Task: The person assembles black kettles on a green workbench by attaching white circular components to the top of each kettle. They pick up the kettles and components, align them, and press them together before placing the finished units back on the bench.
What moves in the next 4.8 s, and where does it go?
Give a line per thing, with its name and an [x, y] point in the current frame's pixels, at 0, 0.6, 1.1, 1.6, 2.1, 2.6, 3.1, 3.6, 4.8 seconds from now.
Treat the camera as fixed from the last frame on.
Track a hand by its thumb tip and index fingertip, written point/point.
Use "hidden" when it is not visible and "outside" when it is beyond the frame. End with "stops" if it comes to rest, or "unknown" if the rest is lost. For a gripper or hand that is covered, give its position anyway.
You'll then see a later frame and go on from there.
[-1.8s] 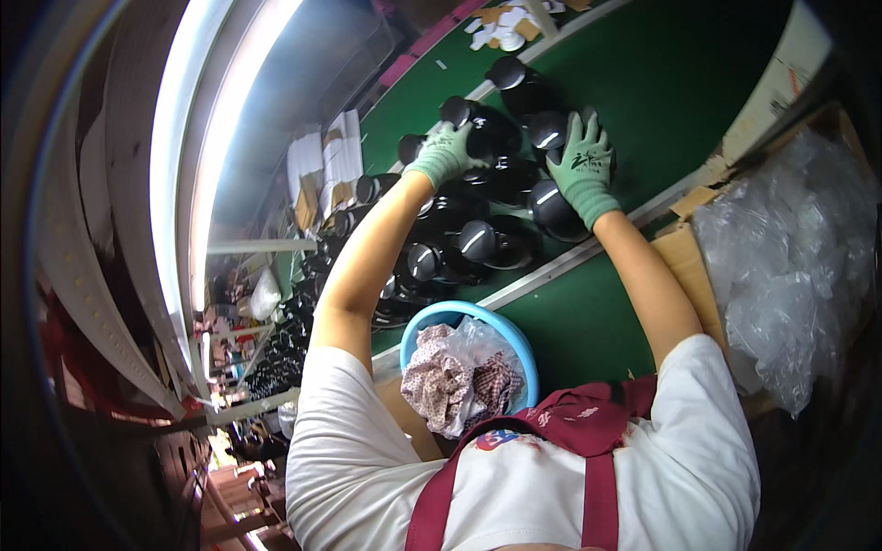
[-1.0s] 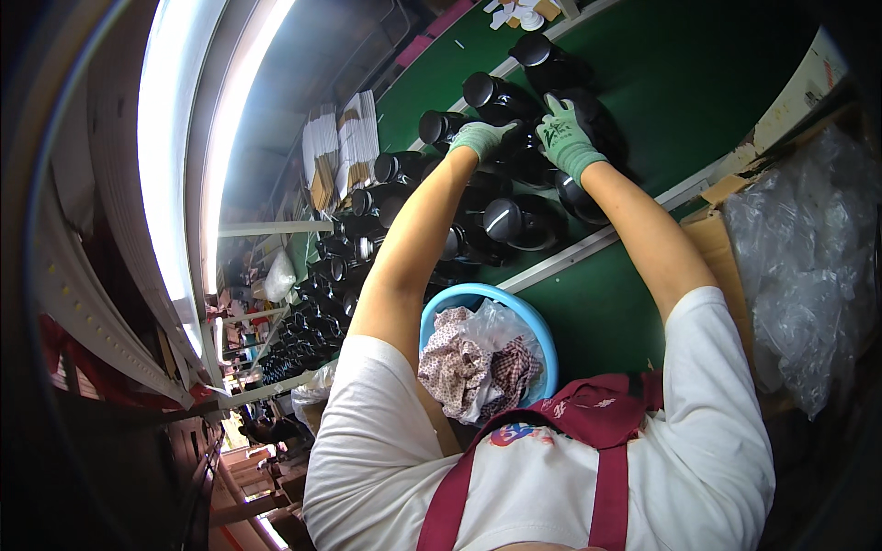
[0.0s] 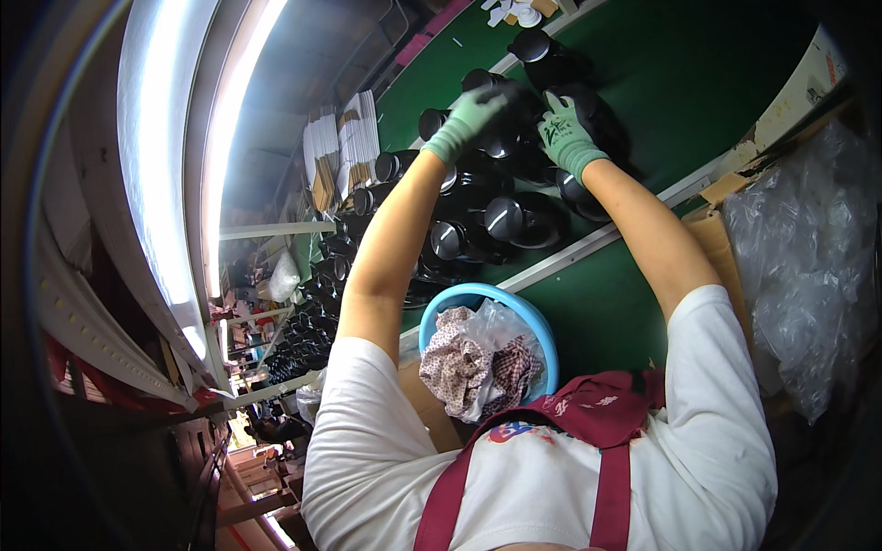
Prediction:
black kettle: [518, 143] [531, 152] [536, 139] stops
black kettle: [473, 180] [473, 180] [462, 180] [461, 181] [463, 172] [464, 183] [465, 190] [483, 166] [483, 166]
black kettle: [550, 62] [550, 62] [550, 62] [550, 62] [550, 62] [550, 62] [550, 62] [577, 39] [574, 55]
left hand: [510, 104]/[503, 85] [512, 146]/[537, 133] [460, 187]/[454, 142] [464, 164]/[442, 141] [461, 184]/[444, 127] [466, 162]/[448, 153] [445, 185]/[470, 162] [534, 64]/[526, 19] [569, 59]/[558, 34]
right hand: [545, 147]/[551, 132] [554, 137]/[556, 130] [485, 202]/[491, 186] [488, 202]/[497, 185] [489, 203]/[501, 188] [489, 204]/[502, 191] [477, 212]/[493, 191] [584, 65]/[593, 39] [600, 78]/[594, 70]

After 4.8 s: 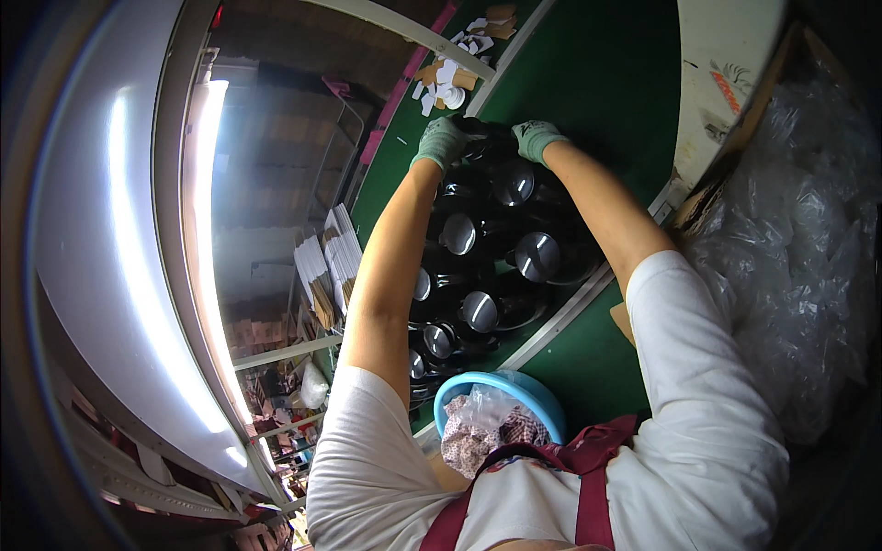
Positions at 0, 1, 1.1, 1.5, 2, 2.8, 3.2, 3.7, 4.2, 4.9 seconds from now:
black kettle: [462, 190] [462, 190] [462, 190] [451, 187] [445, 183] [454, 180] [451, 181] [451, 179] [445, 186] [443, 187]
left hand: [484, 145]/[469, 120] [481, 148]/[473, 120] [469, 157]/[487, 123] [443, 199]/[422, 153] [444, 183]/[427, 163] [445, 158]/[433, 174] [447, 187]/[439, 154] [442, 169]/[422, 145] [448, 166]/[439, 164] [453, 176]/[433, 160]
right hand: [524, 147]/[518, 139] [526, 145]/[518, 134] [526, 141]/[519, 131] [473, 134]/[471, 108] [463, 192]/[468, 186] stops

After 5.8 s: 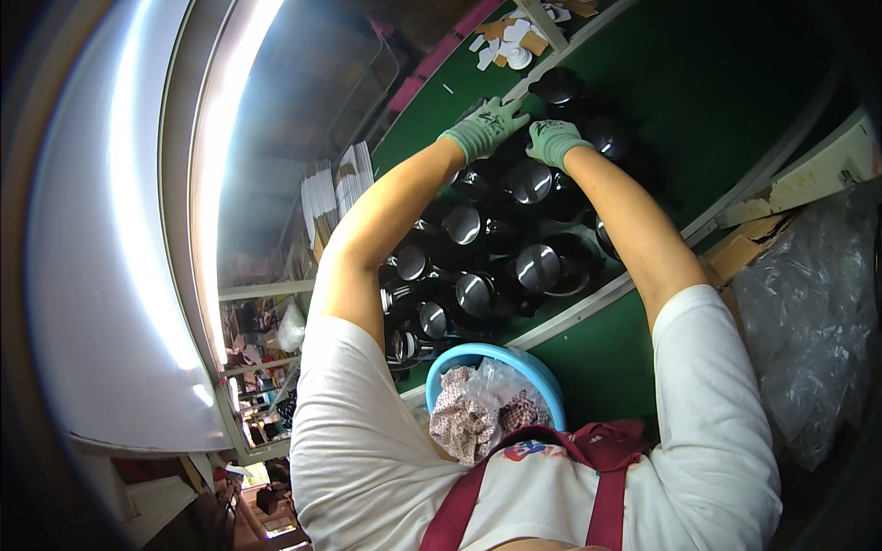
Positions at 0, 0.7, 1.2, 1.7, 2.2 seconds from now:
black kettle: [474, 180] [455, 175] [460, 174] [471, 166] [462, 184]
left hand: [489, 145]/[524, 114] [454, 157]/[440, 143] [462, 175]/[458, 141] [450, 112]/[444, 109] [451, 182]/[474, 148]
right hand: [528, 148]/[536, 139] [489, 203]/[482, 188] stops

